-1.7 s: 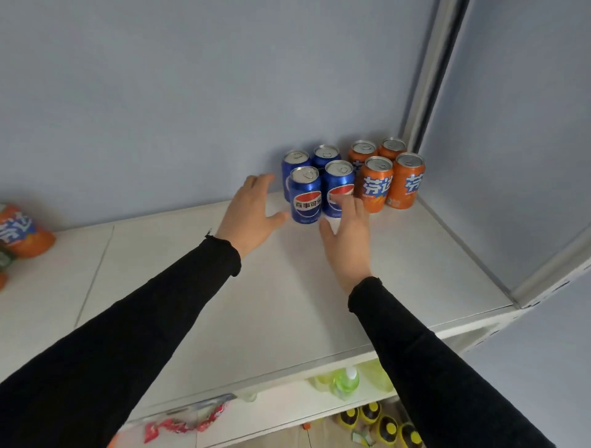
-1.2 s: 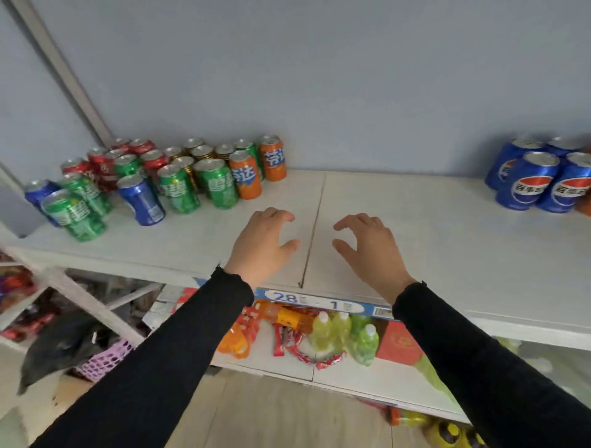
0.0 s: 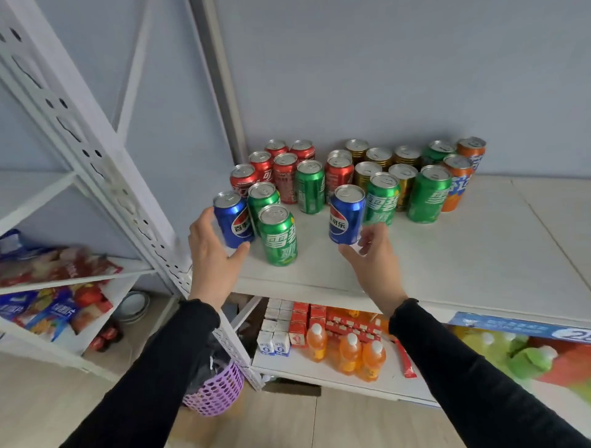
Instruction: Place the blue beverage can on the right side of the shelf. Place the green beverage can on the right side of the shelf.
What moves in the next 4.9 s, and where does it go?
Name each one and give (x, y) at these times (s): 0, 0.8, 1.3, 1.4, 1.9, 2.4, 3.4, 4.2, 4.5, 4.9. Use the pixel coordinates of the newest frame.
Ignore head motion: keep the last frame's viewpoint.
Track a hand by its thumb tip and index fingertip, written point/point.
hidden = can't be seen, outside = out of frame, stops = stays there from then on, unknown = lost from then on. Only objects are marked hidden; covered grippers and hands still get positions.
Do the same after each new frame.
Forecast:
blue Pepsi can: (234, 219) (219, 201) (366, 175) (429, 202) outside outside outside outside stops
blue Pepsi can: (346, 214) (349, 211) (459, 237) (522, 258) outside outside outside outside stops
left hand: (246, 246)/(215, 210) (237, 219)/(209, 182) (385, 206)/(356, 140) (448, 235)/(424, 164) outside outside outside outside outside (580, 266)/(561, 235)
right hand: (342, 248)/(361, 239) (320, 226)/(351, 215) (423, 251)/(470, 240) (480, 270)/(533, 261) outside outside outside outside outside outside

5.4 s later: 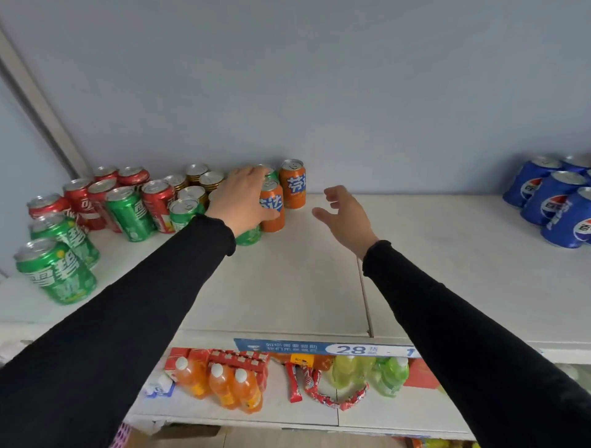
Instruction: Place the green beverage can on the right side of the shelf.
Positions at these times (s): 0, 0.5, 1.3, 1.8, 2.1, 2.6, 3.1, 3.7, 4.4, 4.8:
orange Fanta can: (272, 205) (273, 208) (366, 220) outside outside outside outside stops
orange Fanta can: (293, 183) (293, 180) (414, 214) outside outside outside outside outside stops
left hand: (278, 214)/(267, 172) (273, 215)/(271, 177) (368, 233)/(375, 193) outside outside outside outside outside (344, 312)/(330, 286) (218, 261)/(198, 227)
right hand: (314, 209)/(326, 193) (283, 202)/(302, 183) (396, 226)/(425, 211) outside outside outside outside outside (389, 298)/(385, 269) (269, 260)/(277, 228)

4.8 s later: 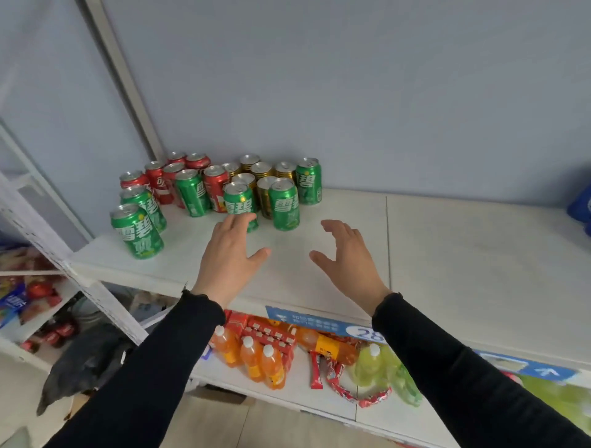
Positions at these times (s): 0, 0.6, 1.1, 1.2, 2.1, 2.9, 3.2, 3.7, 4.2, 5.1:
green Sprite can: (240, 203) (248, 217) (308, 212) (339, 213) (543, 199) stops
green Sprite can: (284, 203) (293, 211) (356, 207) (396, 207) (579, 201) (588, 200) stops
green Sprite can: (192, 192) (192, 192) (192, 192) (192, 192) (192, 192) (192, 192) (192, 192) (192, 192) (197, 192) (226, 174)
green Sprite can: (309, 180) (309, 180) (309, 180) (309, 180) (309, 180) (309, 180) (309, 180) (309, 180) (318, 187) (338, 194)
left hand: (268, 250)/(254, 217) (255, 226)/(243, 193) (316, 225)/(307, 187) (347, 224)/(340, 187) (561, 209)/(559, 178) (525, 224)/(515, 195) (421, 233)/(415, 214) (269, 226)/(265, 201) (207, 207)/(183, 171) (238, 187)/(213, 153)
right hand: (315, 255)/(325, 226) (281, 231)/(302, 205) (339, 224)/(363, 210) (377, 223)/(402, 210) (558, 218)/(584, 208) (552, 240)/(562, 216) (451, 243)/(450, 224) (318, 219)/(334, 195) (308, 206)/(332, 186) (320, 209)/(342, 200)

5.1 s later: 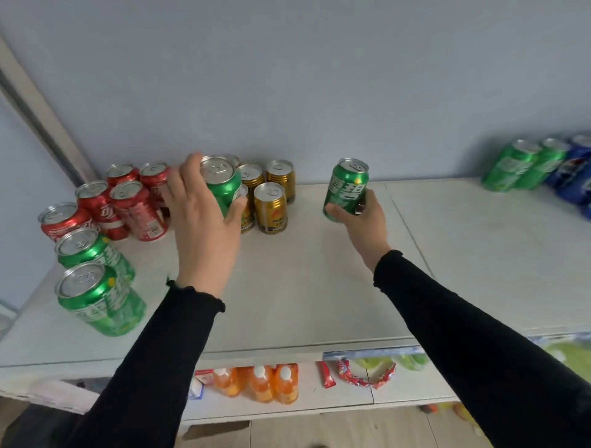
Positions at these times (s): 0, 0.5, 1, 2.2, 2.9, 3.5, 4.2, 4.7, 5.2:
green Sprite can: (223, 186) (470, 205) (561, 204) (533, 178) stops
green Sprite can: (346, 188) (545, 214) outside (570, 173) stops
green Sprite can: (95, 252) (95, 252) (95, 252) (95, 252) (95, 252) (95, 252) (89, 261) (156, 247) (457, 265)
green Sprite can: (100, 298) (100, 298) (100, 298) (100, 298) (100, 298) (100, 298) (125, 291) (217, 265) (541, 289)
left hand: (241, 199)/(200, 159) (488, 215)/(469, 169) (577, 212)/(569, 171) (540, 217)/(526, 185) (327, 361)/(307, 325) (59, 344)/(39, 313) (91, 260)/(70, 233) (169, 257)/(145, 216) (478, 278)/(456, 228)
right hand: (329, 207)/(347, 194) (519, 236)/(543, 217) (585, 225)/outside (557, 231)/(562, 202) (356, 327)/(343, 296) (155, 339)/(162, 287) (120, 327)/(142, 282) (203, 294)/(235, 262) (500, 311)/(538, 283)

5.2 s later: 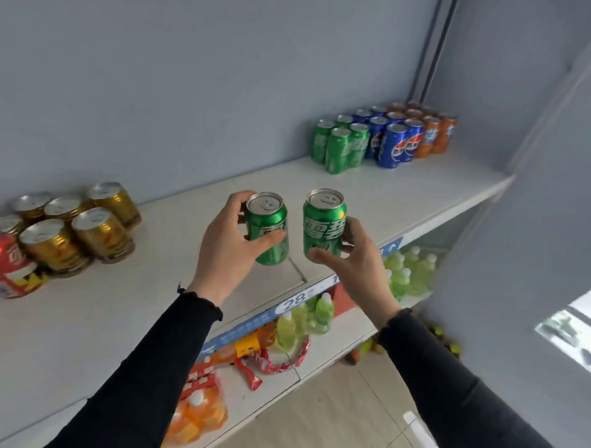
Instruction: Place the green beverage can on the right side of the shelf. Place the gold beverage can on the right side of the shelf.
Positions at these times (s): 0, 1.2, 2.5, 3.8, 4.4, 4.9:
green Sprite can: (267, 228) (348, 164) stops
green Sprite can: (324, 224) (376, 153) stops
gold beverage can: (54, 248) (54, 248) (54, 248) (57, 246) (155, 207) (270, 166)
gold beverage can: (102, 235) (102, 235) (102, 235) (100, 233) (212, 187) (301, 159)
left hand: (283, 233)/(258, 198) (368, 164)/(348, 139) (268, 236)/(253, 225) (65, 258)/(35, 228) (167, 220)/(145, 187) (278, 175)/(266, 152)
right hand: (310, 252)/(330, 222) (372, 174)/(380, 155) (305, 211)/(294, 195) (91, 257)/(104, 221) (199, 205)/(221, 184) (294, 172)/(306, 156)

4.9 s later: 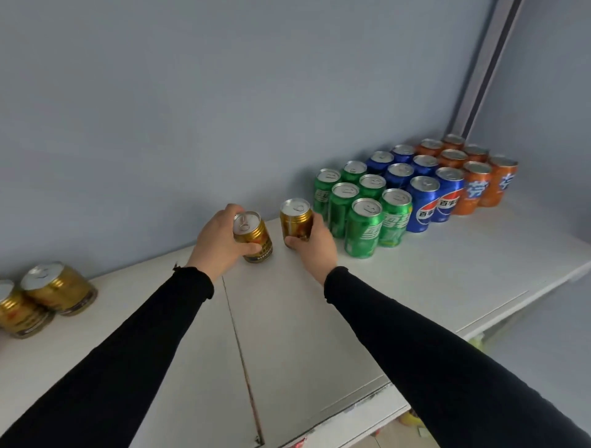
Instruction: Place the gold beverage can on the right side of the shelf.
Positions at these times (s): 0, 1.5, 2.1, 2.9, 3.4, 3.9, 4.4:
gold beverage can: (252, 236) (269, 214) stops
gold beverage can: (296, 222) (298, 204) stops
gold beverage can: (17, 309) hidden outside (211, 271) (283, 239) (288, 236) (254, 250)
gold beverage can: (58, 288) (58, 288) (50, 287) (284, 253) (312, 228) (316, 227) (281, 241)
left hand: (260, 248)/(247, 218) (26, 318)/(2, 269) (20, 320)/(6, 282) (224, 282)/(219, 234) (284, 249)/(278, 214) (286, 250)/(275, 208) (104, 331)/(105, 306)
right hand: (286, 240)/(304, 217) (77, 313)/(97, 274) (24, 315)/(70, 277) (271, 268)/(299, 241) (302, 243)/(321, 213) (308, 253)/(332, 218) (169, 313)/(174, 279)

